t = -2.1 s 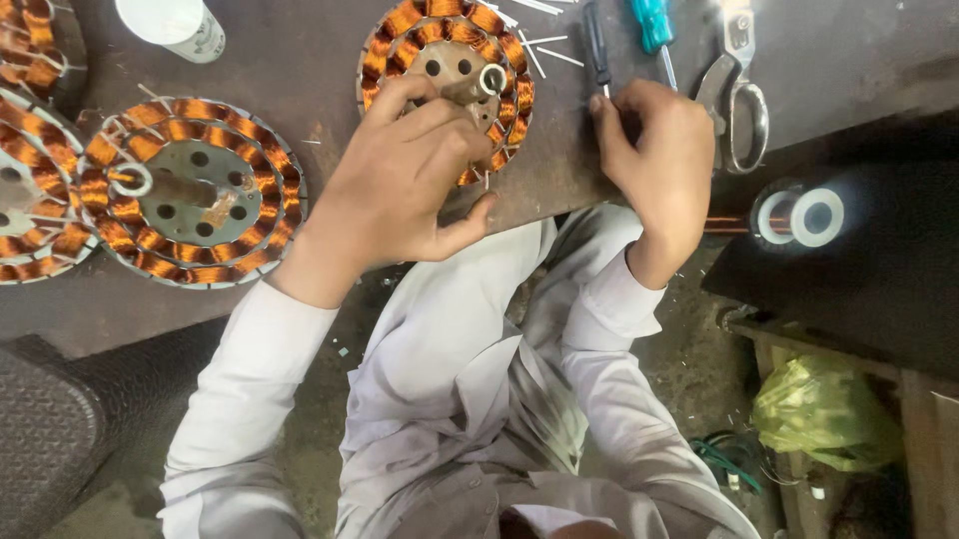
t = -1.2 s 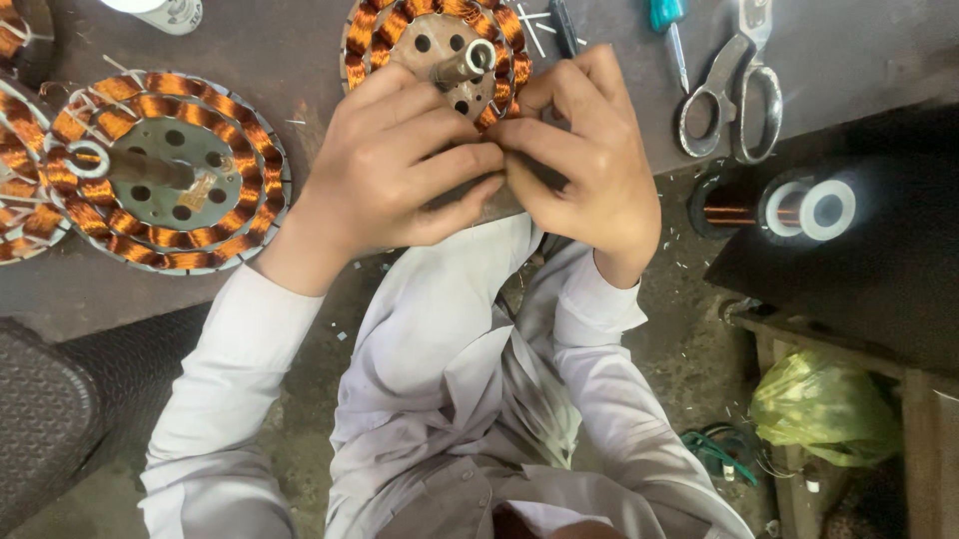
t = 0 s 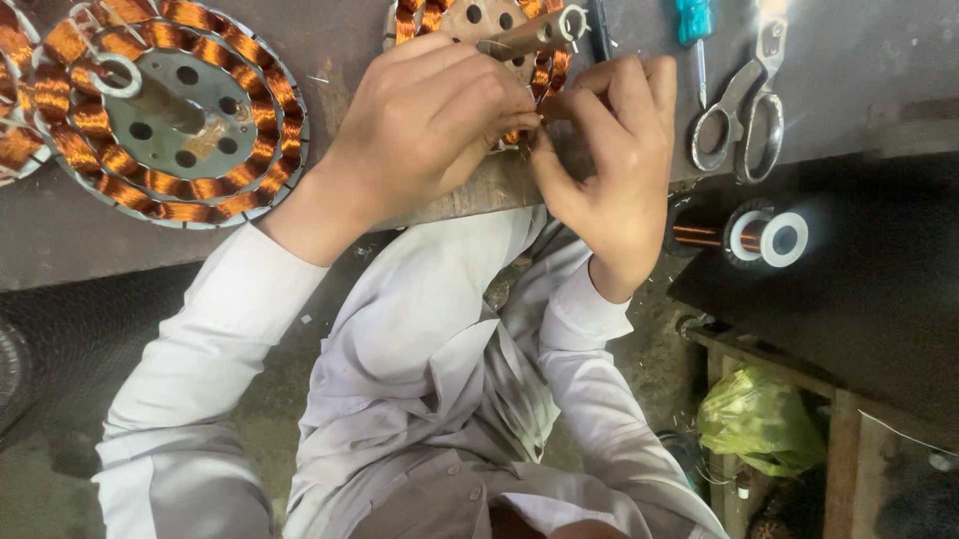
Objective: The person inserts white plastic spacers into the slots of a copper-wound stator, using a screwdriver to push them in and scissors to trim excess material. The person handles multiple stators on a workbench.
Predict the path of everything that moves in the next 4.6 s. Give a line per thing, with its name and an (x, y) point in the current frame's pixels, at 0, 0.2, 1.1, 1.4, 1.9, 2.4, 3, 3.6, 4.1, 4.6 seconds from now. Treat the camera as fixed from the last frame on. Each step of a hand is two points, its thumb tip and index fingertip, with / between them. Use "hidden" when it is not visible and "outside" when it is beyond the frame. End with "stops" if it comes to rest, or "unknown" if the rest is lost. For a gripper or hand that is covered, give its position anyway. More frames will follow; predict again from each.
copper-wound stator with shaft: (482, 48) (489, 46) (487, 51) (484, 60) (487, 53) (489, 61) (468, 63) (467, 52) (462, 68) (479, 82)
white plastic spacer: hidden hidden hidden hidden hidden hidden (554, 66) (574, 86) (546, 69) (514, 126)
left hand: (510, 119)/(504, 114) (518, 118)/(510, 108) (510, 130)/(512, 117) (516, 129)/(509, 119) (462, 56)/(454, 49) (350, 50)/(346, 16) (453, 57)/(425, 53) (480, 96)/(492, 75) (492, 112)/(490, 91) (471, 103)/(484, 91)
right hand: (545, 139)/(559, 114) (549, 138)/(565, 108) (541, 156)/(556, 126) (535, 156)/(548, 126) (598, 147)/(617, 121) (615, 127)/(636, 108) (560, 91)/(574, 81) (597, 100)/(618, 101) (574, 92)/(566, 55) (544, 139)/(544, 90)

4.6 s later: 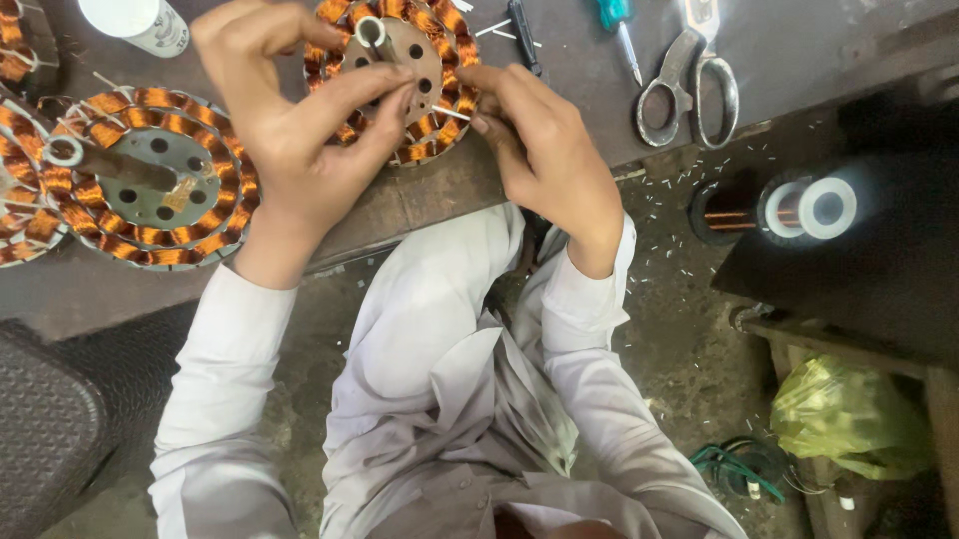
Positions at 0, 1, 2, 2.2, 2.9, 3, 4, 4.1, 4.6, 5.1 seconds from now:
copper-wound stator with shaft: (391, 75) (389, 65) (385, 63) stops
white plastic spacer: (451, 112) (483, 143) (507, 120) (509, 121) (512, 123) (512, 125) (477, 118) (474, 116) (462, 115) (453, 115)
left hand: (393, 96)/(393, 82) (438, 122)/(431, 103) (440, 147)/(440, 125) (440, 145)/(440, 122) (440, 146)/(438, 122) (440, 146)/(440, 122) (439, 134)/(428, 113) (434, 128)/(426, 110) (435, 133)/(425, 108) (431, 132)/(422, 86)
right hand: (487, 121)/(468, 72) (531, 149)/(511, 133) (493, 127)/(507, 120) (493, 129)/(504, 122) (497, 134)/(502, 121) (501, 133)/(506, 123) (470, 132)/(477, 119) (462, 127)/(472, 114) (453, 126)/(466, 113) (448, 129)/(454, 114)

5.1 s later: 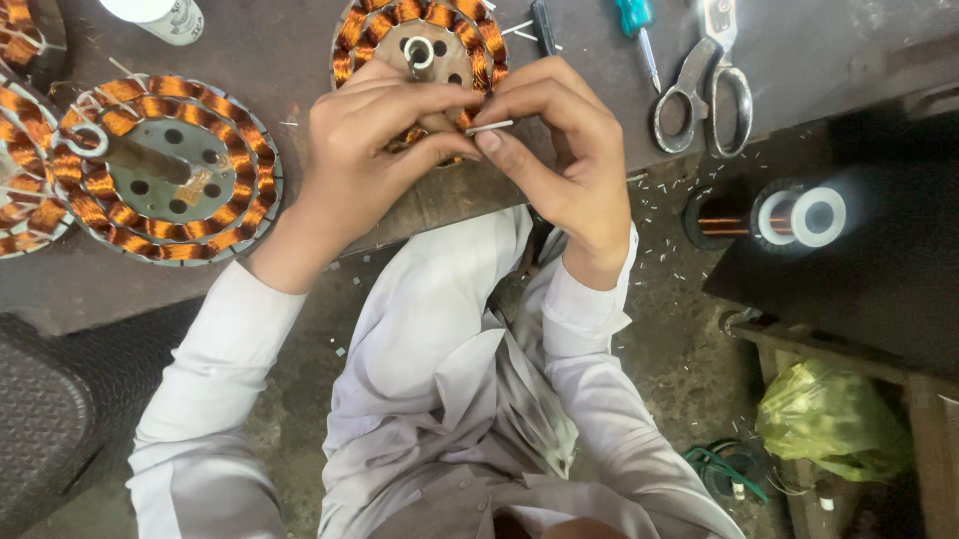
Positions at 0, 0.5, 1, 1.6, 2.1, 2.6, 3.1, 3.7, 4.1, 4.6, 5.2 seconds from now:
copper-wound stator with shaft: (420, 73) (420, 75) (438, 78) (426, 85) (426, 77) (428, 71) (432, 63) (438, 36) (446, 45) (442, 68) (448, 69)
black-handled screwdriver: (544, 31) (544, 31) (544, 31) (544, 31) (544, 31) (544, 31) (544, 31) (544, 31) (544, 31) (544, 31) (615, 43)
white plastic spacer: (490, 127) (502, 130) (476, 144) (480, 154) (465, 132) (451, 128) (448, 122) hidden hidden hidden hidden
left hand: (466, 144)/(462, 99) (467, 138)/(456, 113) (462, 168)/(459, 137) (460, 158)/(456, 139) (445, 119)/(442, 111) unknown
right hand: (484, 141)/(491, 127) (513, 124)/(544, 121) (496, 149)/(529, 146) (486, 160)/(514, 145) (463, 137)/(466, 113) (459, 133)/(452, 120) (459, 127)/(449, 110) (460, 101)/(444, 93) (567, 98)/(577, 72) (605, 95)/(615, 96) (600, 55)/(621, 43)

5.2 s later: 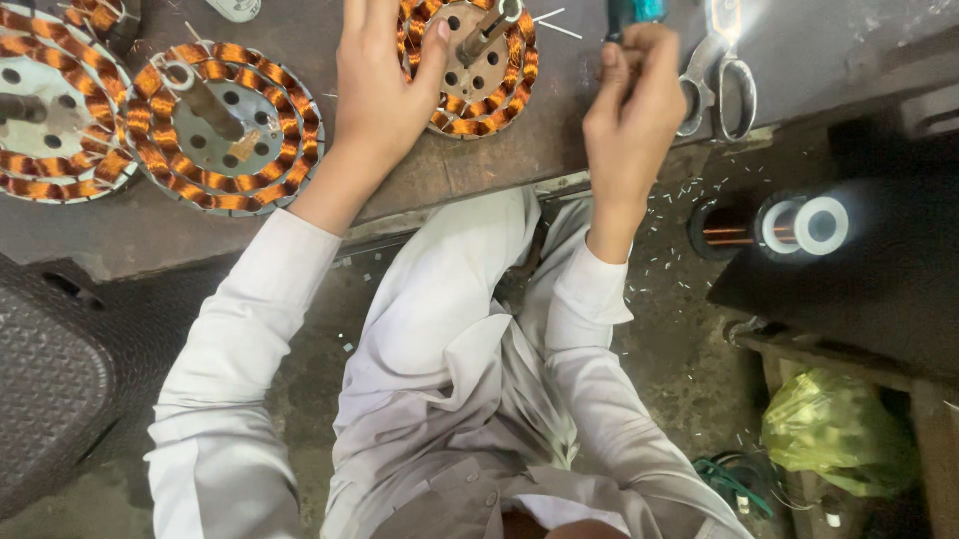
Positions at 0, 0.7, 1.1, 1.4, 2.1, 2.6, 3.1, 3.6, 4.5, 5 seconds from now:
black-handled screwdriver: (616, 27) (563, 72) (556, 71) (553, 71) (549, 75) (515, 87) (523, 76) (544, 53) (542, 45) (546, 40)
left hand: (438, 27)/outside (442, 29)/(418, 3) (441, 30)/(417, 1) (440, 27)/outside (443, 25)/outside (442, 29)/outside (439, 31)/outside (441, 32)/outside (447, 85)/outside (454, 86)/outside
right hand: (603, 47)/(621, 36) (522, 78)/(543, 54) (512, 80)/(544, 64) (508, 83)/(543, 67) (505, 86)/(538, 79) (487, 89)/(510, 90) (492, 81)/(516, 78) (512, 66)/(528, 53) (505, 64)/(523, 51) (508, 61)/(530, 46)

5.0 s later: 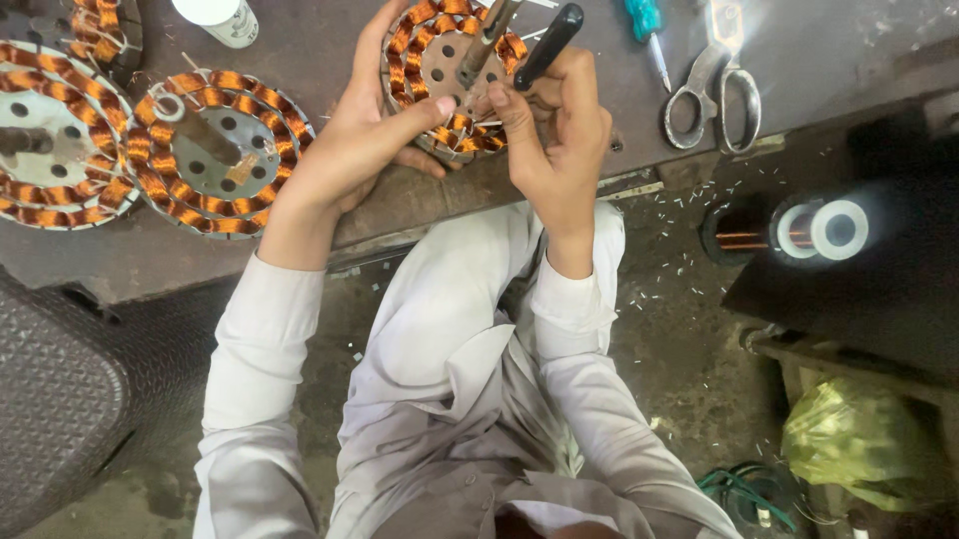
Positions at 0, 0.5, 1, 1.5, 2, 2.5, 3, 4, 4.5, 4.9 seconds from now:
copper-wound stator with shaft: (456, 75) (458, 79) (459, 97) (457, 97) (455, 109) stops
black-handled screwdriver: (536, 63) (538, 67) (531, 79) (551, 80) (546, 97) (536, 91) (630, 69) (559, 61) stops
left hand: (448, 108)/outside (447, 115)/(408, 15) (448, 139)/(422, 36) (449, 137)/(417, 85) (448, 147)/(413, 81) stops
right hand: (499, 84)/(521, 68) (499, 89)/(520, 72) (493, 108)/(523, 90) (508, 106)/(533, 92) (503, 117)/(526, 106) (495, 117)/(514, 97) (611, 76)/(632, 57) (506, 159)/(506, 143) (497, 155)/(505, 146) (503, 160)/(503, 147)

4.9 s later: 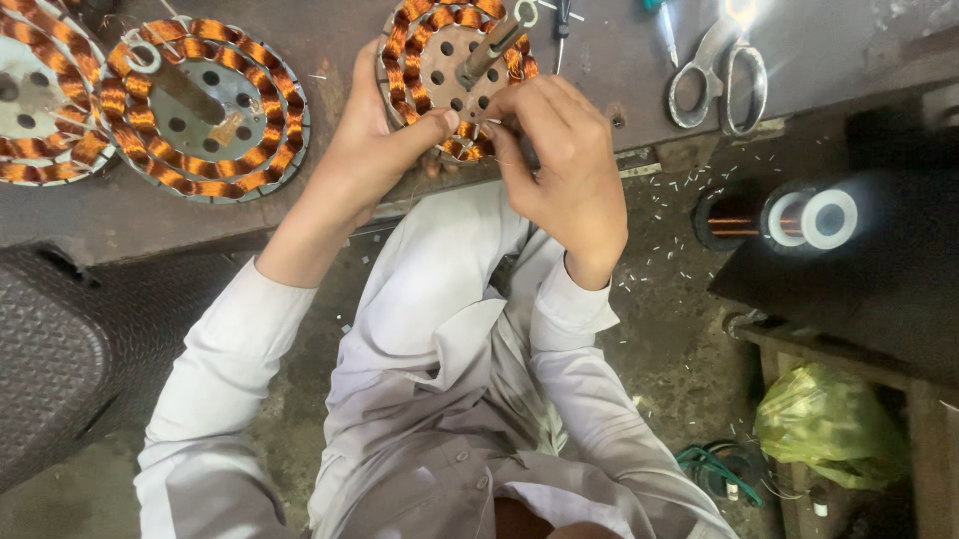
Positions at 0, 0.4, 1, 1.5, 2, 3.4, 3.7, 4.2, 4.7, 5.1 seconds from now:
copper-wound stator with shaft: (457, 72) (459, 73) (455, 70) (451, 66) (468, 56) (439, 68) stops
left hand: (449, 118)/(410, 37) (450, 118)/(412, 37) (445, 114)/(411, 44) (428, 96)/(408, 42) (456, 87)/(415, 35) (488, 180)/(519, 171) (487, 192)/(506, 186) (521, 167)/(531, 150) (532, 175)/(516, 153) (479, 163)/(474, 152)
right hand: (500, 131)/(500, 116) (495, 136)/(489, 115) (490, 127)/(492, 108) (634, 105)/(637, 103) (481, 136)/(487, 89) (521, 219)/(530, 205) (555, 159)/(572, 156) (588, 168)/(584, 152) (496, 134)/(506, 132) (544, 128)/(556, 128)

